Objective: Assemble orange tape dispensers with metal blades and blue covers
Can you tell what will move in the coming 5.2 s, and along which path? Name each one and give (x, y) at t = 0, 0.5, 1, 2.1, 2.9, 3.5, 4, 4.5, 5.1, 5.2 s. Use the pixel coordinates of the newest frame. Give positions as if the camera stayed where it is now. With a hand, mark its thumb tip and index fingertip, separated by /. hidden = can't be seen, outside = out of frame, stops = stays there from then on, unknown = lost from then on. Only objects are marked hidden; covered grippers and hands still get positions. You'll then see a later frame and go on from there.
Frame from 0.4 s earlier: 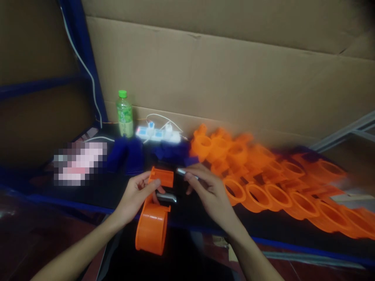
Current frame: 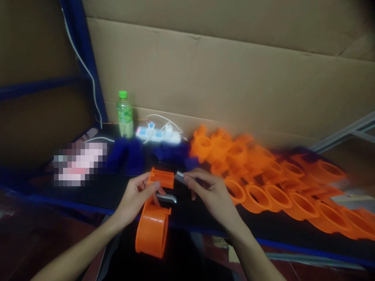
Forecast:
orange tape dispenser body: (154, 215) (152, 222) (155, 226) (147, 207) (148, 207) (157, 215) (146, 207) (138, 209) (142, 206) (145, 204)
serrated metal blade: (181, 176) (180, 179) (174, 183) (153, 164) (153, 165) (159, 172) (147, 163) (144, 164) (141, 163) (138, 162)
black plastic strip: hidden hidden hidden hidden (167, 187) (161, 177) (147, 168) (146, 168) (143, 167) (140, 166)
left hand: (161, 181)/(163, 185) (164, 186)/(164, 190) (168, 193)/(168, 188) (150, 174)/(151, 181) (150, 173)/(151, 180) (162, 182)/(160, 181) (146, 170)/(152, 175) (142, 167)/(150, 178) (141, 167)/(148, 177) (139, 166)/(145, 175)
right hand: (185, 175)/(180, 175) (182, 180)/(176, 176) (176, 185)/(178, 184) (182, 177)/(179, 175) (169, 185)/(169, 182) (173, 182)/(169, 176) (168, 157)/(161, 153) (168, 154)/(156, 154) (160, 143)/(158, 145) (162, 144)/(159, 145)

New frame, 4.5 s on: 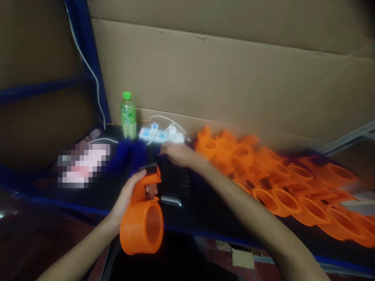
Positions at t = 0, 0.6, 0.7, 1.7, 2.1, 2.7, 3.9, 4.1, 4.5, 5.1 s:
orange tape dispenser body: (143, 212) (147, 210) (149, 208) (158, 224) (157, 229) (160, 235) (160, 218) (163, 215) (161, 209) (161, 207)
serrated metal blade: (148, 166) (146, 165) (143, 164) (152, 173) (153, 175) (155, 177) hidden hidden hidden hidden
black plastic strip: (150, 170) (147, 169) (145, 168) (153, 178) (154, 180) (155, 182) hidden hidden hidden hidden
small blue end cap: hidden (166, 146) (169, 147) (166, 180) (166, 184) (166, 186) (154, 178) (150, 175) (146, 179) (144, 186)
blue plastic cover: hidden hidden hidden hidden hidden hidden (199, 161) (196, 179) (175, 184) (170, 191)
left hand: (146, 169)/(154, 181) (145, 169)/(152, 179) (144, 168)/(150, 177) (154, 179)/(155, 185) (154, 182)/(156, 189) (155, 181)/(160, 201) (156, 174)/(160, 174) (155, 174)/(155, 173) (150, 177)/(147, 169) (146, 186)/(139, 170)
right hand: (171, 156)/(160, 155) (164, 145)/(162, 146) (166, 146)/(163, 146) (175, 191)/(170, 190) (175, 195)/(170, 194) (173, 200)/(169, 195) (207, 160)/(209, 161) (190, 176)/(190, 171) (170, 195)/(172, 178) (168, 204)/(170, 181)

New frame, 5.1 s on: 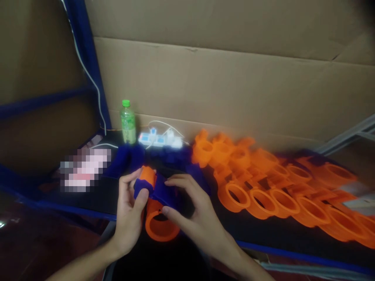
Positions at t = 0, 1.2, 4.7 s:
orange tape dispenser body: (158, 208) (154, 223) hidden
small blue end cap: (142, 188) (147, 250) hidden
blue plastic cover: (166, 192) (173, 232) hidden
left hand: (144, 188)/(137, 173) (167, 271)/(146, 205) (155, 193)/(164, 189)
right hand: (165, 204)/(166, 182) (171, 212)/(171, 204) (296, 149)/(301, 152)

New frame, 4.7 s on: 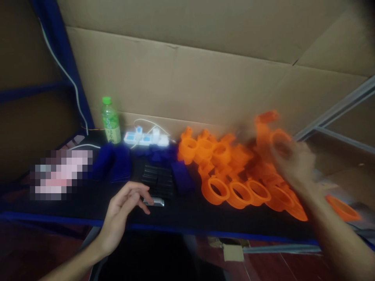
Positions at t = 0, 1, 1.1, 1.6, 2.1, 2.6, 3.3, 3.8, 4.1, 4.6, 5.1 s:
orange tape dispenser body: (273, 139) (130, 214) (131, 215) (132, 214) (134, 225) (137, 227) (130, 214) stops
serrated metal blade: hidden hidden hidden (156, 196) (163, 184) (165, 187) (153, 201) hidden hidden hidden hidden
left hand: (137, 192)/(147, 187) (132, 179)/(140, 180) (133, 179)/(140, 182) (135, 180)/(142, 182) (139, 190)/(146, 183) (142, 196)/(147, 187) (128, 181)/(135, 177) stops
right hand: (267, 143)/(271, 146) (164, 205)/(161, 208) (164, 204)/(161, 207) (166, 194)/(166, 196) (171, 177)/(175, 187) (171, 182)/(175, 187) (162, 201)/(163, 202) (162, 201)/(162, 202) (166, 199)/(162, 202) (162, 202)/(157, 199) (163, 201)/(156, 203)

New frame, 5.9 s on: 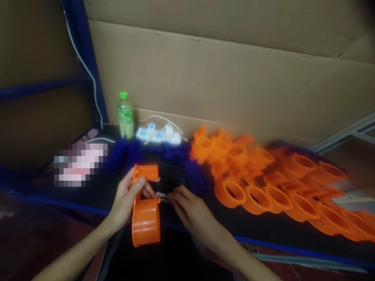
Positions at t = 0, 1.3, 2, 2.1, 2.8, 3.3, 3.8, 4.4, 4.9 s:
orange tape dispenser body: (146, 208) (146, 213) (149, 224) (152, 223) (143, 206) (145, 207) (155, 219) (143, 213) (144, 213)
serrated metal blade: (161, 194) (175, 177) (172, 182) (168, 180) (147, 163) (149, 165) (156, 174) (148, 168) (148, 169)
black plastic strip: hidden hidden hidden hidden hidden (178, 182) (159, 180) (149, 172) (149, 173)
left hand: (146, 175)/(152, 174) (151, 179)/(158, 177) (160, 189)/(164, 188) (163, 190)/(166, 188) (146, 171)/(153, 173) (148, 173)/(155, 172) (163, 185)/(162, 181) (148, 173)/(157, 182) (148, 172)/(157, 181)
right hand: (174, 201)/(166, 199) (183, 178)/(182, 181) (177, 179)/(179, 184) (175, 179)/(177, 183) (183, 177)/(182, 175) (184, 182)/(184, 178) (171, 186)/(166, 179) (186, 163)/(181, 158) (179, 155)/(179, 150)

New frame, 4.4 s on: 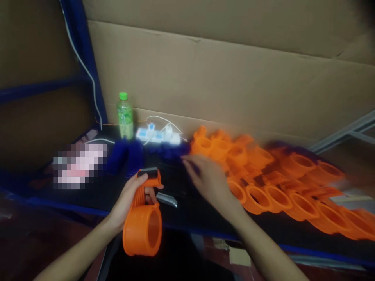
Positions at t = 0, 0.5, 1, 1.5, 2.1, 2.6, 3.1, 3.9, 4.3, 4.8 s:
orange tape dispenser body: (144, 215) (145, 215) (147, 208) (152, 212) (152, 228) (152, 232) (167, 218) (153, 225) (165, 212) (164, 211)
serrated metal blade: (148, 169) (148, 170) (143, 166) (144, 169) (149, 175) (149, 177) hidden hidden hidden hidden
black plastic strip: (149, 173) (150, 175) (146, 170) (146, 173) (149, 180) (150, 182) (156, 174) hidden hidden hidden
small blue end cap: hidden (179, 152) (169, 157) (157, 173) (160, 182) (158, 187) (163, 177) (148, 182) (149, 180) (146, 186)
blue plastic cover: hidden hidden hidden hidden hidden hidden hidden (195, 172) (178, 180) (170, 190)
left hand: (149, 174)/(158, 183) (148, 173)/(157, 182) (144, 170)/(156, 176) (147, 172)/(150, 180) (150, 173)/(150, 173) (151, 181)/(149, 180) (154, 180)/(153, 170) (153, 178)/(155, 176) (155, 180)/(151, 172) (153, 183)/(147, 171)
right hand: (187, 163)/(182, 159) (179, 156)/(179, 150) (171, 154)/(168, 154) (161, 181)/(155, 172) (169, 191)/(160, 181) (164, 200)/(160, 188) (174, 192)/(162, 183) (201, 167)/(206, 170) (175, 189)/(177, 186) (169, 201)/(175, 190)

